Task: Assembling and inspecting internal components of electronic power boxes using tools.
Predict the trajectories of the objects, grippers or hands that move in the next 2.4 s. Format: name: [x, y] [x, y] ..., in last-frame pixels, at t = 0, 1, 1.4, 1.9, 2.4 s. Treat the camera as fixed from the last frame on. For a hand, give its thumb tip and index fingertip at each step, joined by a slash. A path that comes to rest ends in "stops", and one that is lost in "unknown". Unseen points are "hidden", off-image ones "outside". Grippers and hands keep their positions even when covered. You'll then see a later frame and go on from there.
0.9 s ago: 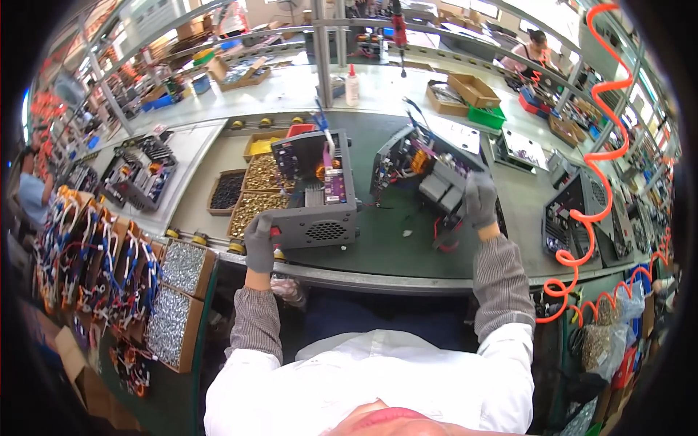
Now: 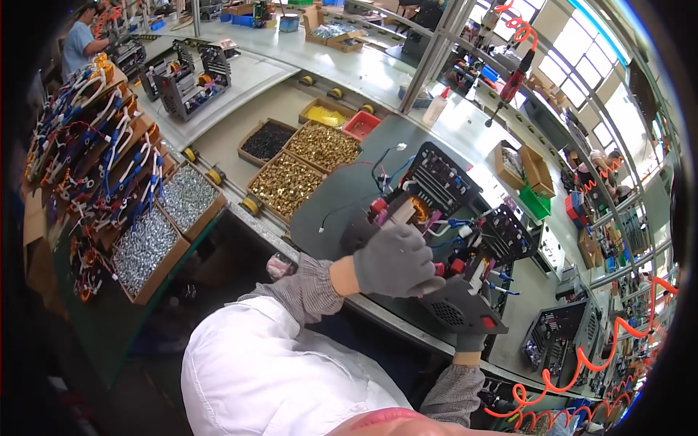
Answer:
grey power box chassis with wiring: [412, 207] [233, 81] hidden hidden hidden
grey power box chassis with wiring: [480, 267] [291, 144] [274, 132] [286, 121] [286, 121]
dark green work pallet: [376, 213] [309, 156] [298, 131] [305, 127] [305, 127]
left hand: [435, 278]/[413, 271] [230, 126]/[228, 114] [262, 135]/[260, 118] [377, 274]/[379, 273] [381, 280]/[383, 276]
right hand: [484, 307]/[485, 296] [396, 229]/[397, 225] [433, 289]/[442, 279] [442, 281]/[444, 270] [440, 280]/[442, 272]

